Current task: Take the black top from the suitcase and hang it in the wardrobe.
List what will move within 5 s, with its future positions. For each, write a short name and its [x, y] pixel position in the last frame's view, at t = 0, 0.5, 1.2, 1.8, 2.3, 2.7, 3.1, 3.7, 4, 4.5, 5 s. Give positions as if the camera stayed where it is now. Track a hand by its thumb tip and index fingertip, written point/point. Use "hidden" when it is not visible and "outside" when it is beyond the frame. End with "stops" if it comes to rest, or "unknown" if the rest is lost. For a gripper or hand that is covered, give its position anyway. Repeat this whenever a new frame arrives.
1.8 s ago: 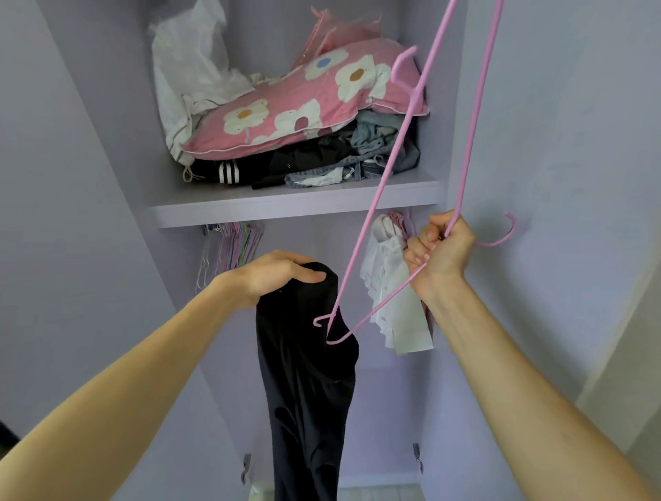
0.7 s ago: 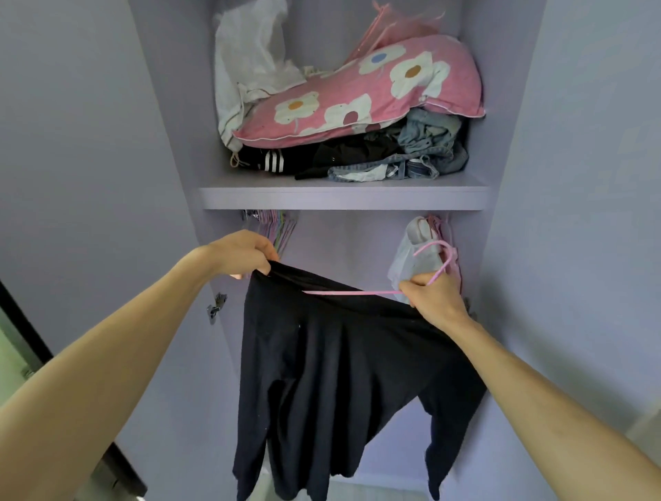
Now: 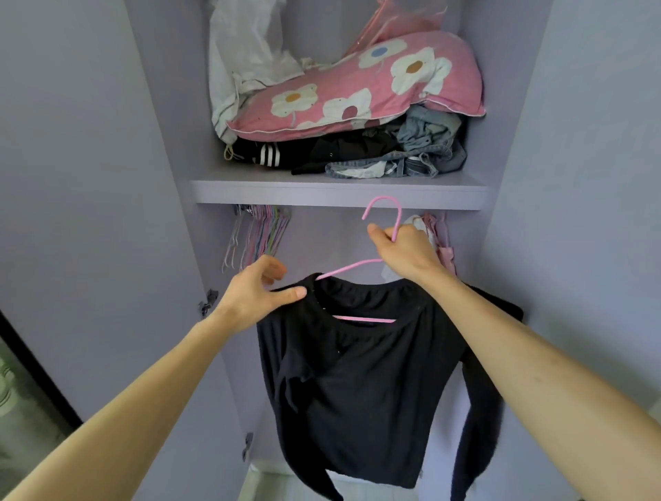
black long-sleeved top: [362, 382] [344, 361] [335, 370] [348, 381] [315, 382] [303, 390] [317, 392] [396, 370] [398, 324] [376, 281] [384, 287]
pink hanger: [377, 279] [379, 263] [366, 262] [357, 280] [326, 268] [318, 283] [333, 289] [382, 278] [391, 251] [385, 226] [398, 230]
left hand: [305, 289]/[286, 271] [263, 268]/[262, 264] [266, 260]/[260, 262] [280, 295]/[279, 291] [282, 267]/[281, 273] [319, 264]/[315, 275] [341, 270]/[339, 281] [352, 248]/[349, 216] [351, 201]/[350, 170] [350, 201]/[349, 179] [346, 202]/[344, 180]
right hand: [372, 223]/[392, 256] [383, 235]/[392, 262] [371, 245]/[386, 260] [347, 249]/[362, 267] [383, 273]/[391, 299] [392, 290]/[406, 316] [390, 291]/[403, 321] [419, 290]/[428, 308] [417, 275]/[410, 273] [392, 244]/[393, 236] [410, 248]/[411, 244]

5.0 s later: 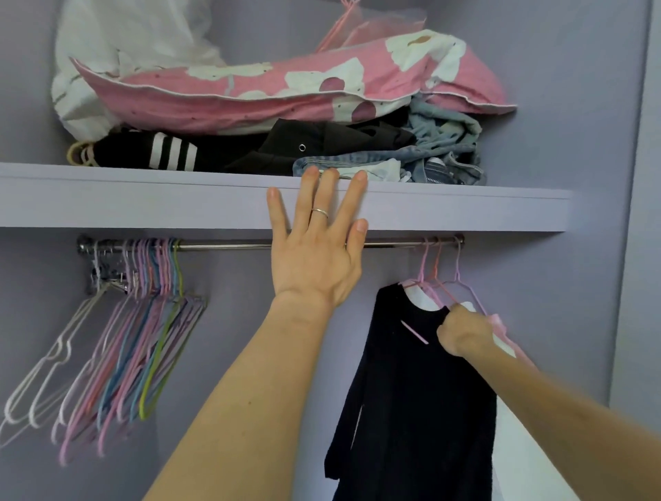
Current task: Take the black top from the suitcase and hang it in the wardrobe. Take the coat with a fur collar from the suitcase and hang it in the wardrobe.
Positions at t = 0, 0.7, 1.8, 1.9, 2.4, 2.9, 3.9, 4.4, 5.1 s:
pink hanger: [423, 291] [398, 324] stops
left hand: [357, 217]/[355, 167] [464, 301]/[443, 223] unknown
right hand: [455, 320]/[445, 315] [604, 327]/[567, 306] unknown

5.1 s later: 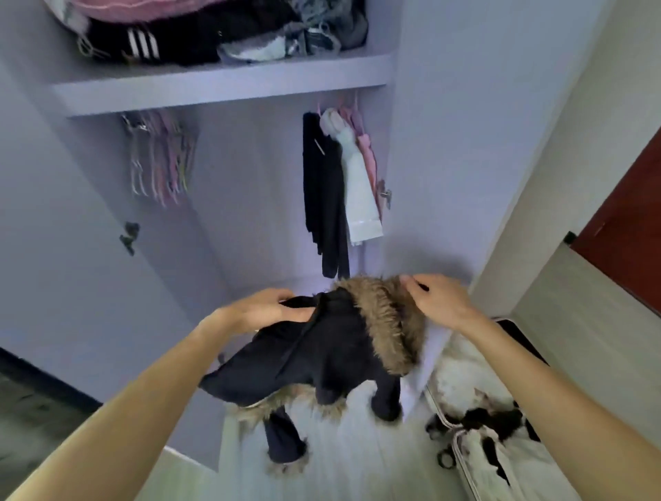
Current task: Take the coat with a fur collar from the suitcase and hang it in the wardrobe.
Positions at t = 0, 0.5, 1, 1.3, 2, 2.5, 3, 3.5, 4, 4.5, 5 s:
black coat with fur collar: [330, 346] [251, 267] [275, 233] [272, 247] [296, 239] [276, 248] [275, 259] [260, 281] [292, 273] [286, 258] [179, 261]
left hand: [316, 310]/[306, 311] [239, 213]/[241, 229] [237, 167]/[236, 176] [222, 189]/[209, 194] [213, 135]/[218, 129] [173, 198]/[180, 190] [158, 194]/[161, 195] [169, 196]/[183, 212] [309, 217]/[276, 214] [287, 211]/[278, 204] [171, 205]/[158, 204]
right hand: [402, 275]/[417, 302] [305, 237]/[320, 220] [288, 236]/[287, 235] [291, 163]/[275, 158] [324, 192]/[322, 193] [349, 178]/[344, 181] [319, 184]/[328, 190] [313, 231]/[308, 217] [268, 176]/[266, 188] [283, 189]/[283, 191] [208, 190]/[203, 184]

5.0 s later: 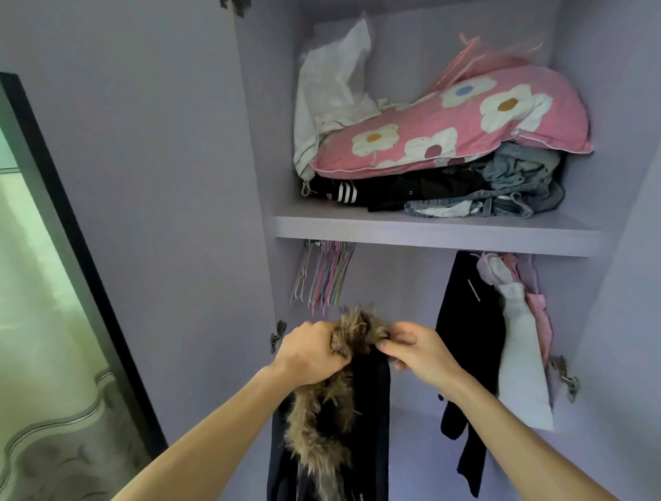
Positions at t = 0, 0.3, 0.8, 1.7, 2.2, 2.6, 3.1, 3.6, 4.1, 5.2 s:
black coat with fur collar: [333, 408] [262, 361] [249, 336] [246, 347] [331, 413] [395, 479] [420, 446] [455, 447] [455, 417] [455, 381]
lime green hanger: [340, 274] [340, 274] [340, 274] [352, 265] [358, 322] [427, 396] [525, 444] [559, 415] [575, 398] [490, 346]
left hand: [347, 352]/[338, 351] [266, 301]/[273, 281] [246, 275]/[249, 248] [241, 288]/[232, 283] [343, 335]/[344, 341] [391, 383]/[400, 391] [450, 397]/[461, 389] [370, 371]/[389, 361] [406, 336]/[417, 342] [397, 271]/[408, 270]
right hand: [381, 345]/[378, 337] [344, 306]/[345, 304] [326, 283]/[341, 280] [357, 276]/[356, 297] [402, 338]/[424, 363] [445, 427]/[442, 441] [494, 377]/[500, 406] [517, 378]/[532, 368] [573, 392]/[559, 383] [506, 345]/[511, 371]

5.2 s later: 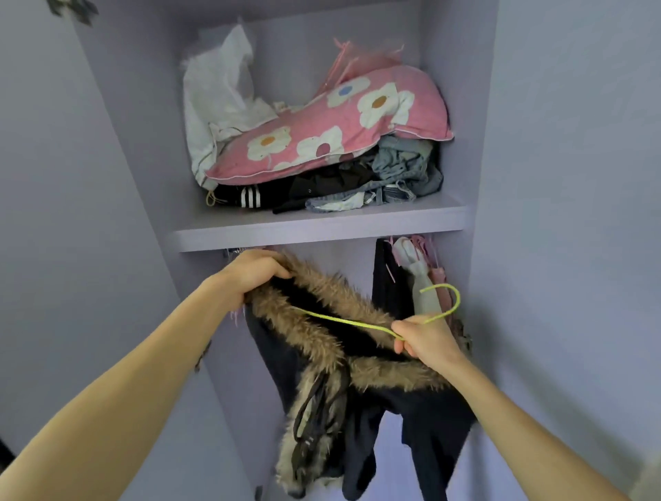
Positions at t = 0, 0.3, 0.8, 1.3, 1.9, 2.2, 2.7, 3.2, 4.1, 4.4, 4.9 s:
black coat with fur collar: [351, 372] [344, 383] [364, 380] [372, 399] [355, 414] [368, 419] [373, 414] [370, 373] [371, 312] [376, 313] [365, 318]
lime green hanger: [387, 331] [359, 305] [368, 290] [368, 298] [347, 323] [361, 332] [358, 329] [357, 296] [372, 252] [377, 253] [365, 256]
left hand: [286, 277]/[297, 273] [302, 273]/[299, 265] [304, 284]/[306, 289] [333, 292]/[321, 301] [346, 295]/[332, 310] [357, 301]/[351, 315] [357, 297]/[356, 309] [314, 251]/[312, 216] [312, 237]/[306, 214] [313, 236]/[308, 213] [311, 241]/[304, 218]
right hand: [396, 327]/[398, 351] [351, 287]/[358, 310] [357, 266]/[364, 287] [349, 263]/[362, 291] [421, 315]/[429, 339] [416, 323]/[421, 342] [414, 339]/[411, 343] [385, 313]/[384, 311] [381, 274]/[385, 274] [389, 274]/[391, 271] [378, 276]/[389, 268]

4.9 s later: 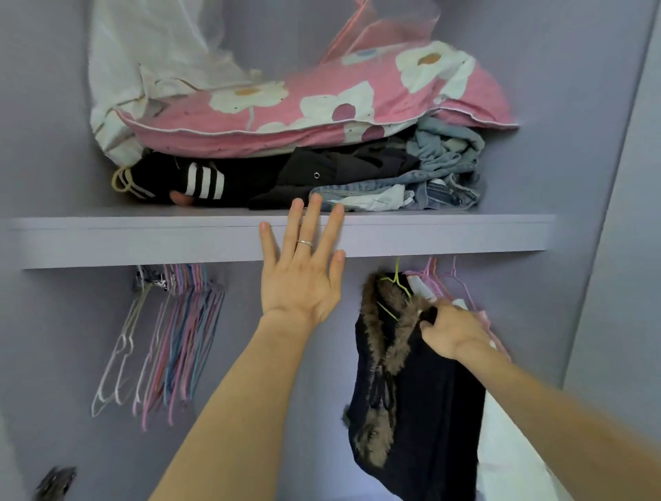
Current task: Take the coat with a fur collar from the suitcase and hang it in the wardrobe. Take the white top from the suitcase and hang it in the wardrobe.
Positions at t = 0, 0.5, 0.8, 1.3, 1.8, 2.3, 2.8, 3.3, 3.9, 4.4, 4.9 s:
black coat with fur collar: [408, 398] [427, 357] stops
lime green hanger: [396, 289] [381, 288] stops
left hand: [337, 248]/[331, 201] [395, 323]/[392, 241] [509, 461]/[493, 357] unknown
right hand: [427, 322]/[437, 309] [590, 355]/[563, 316] outside unknown

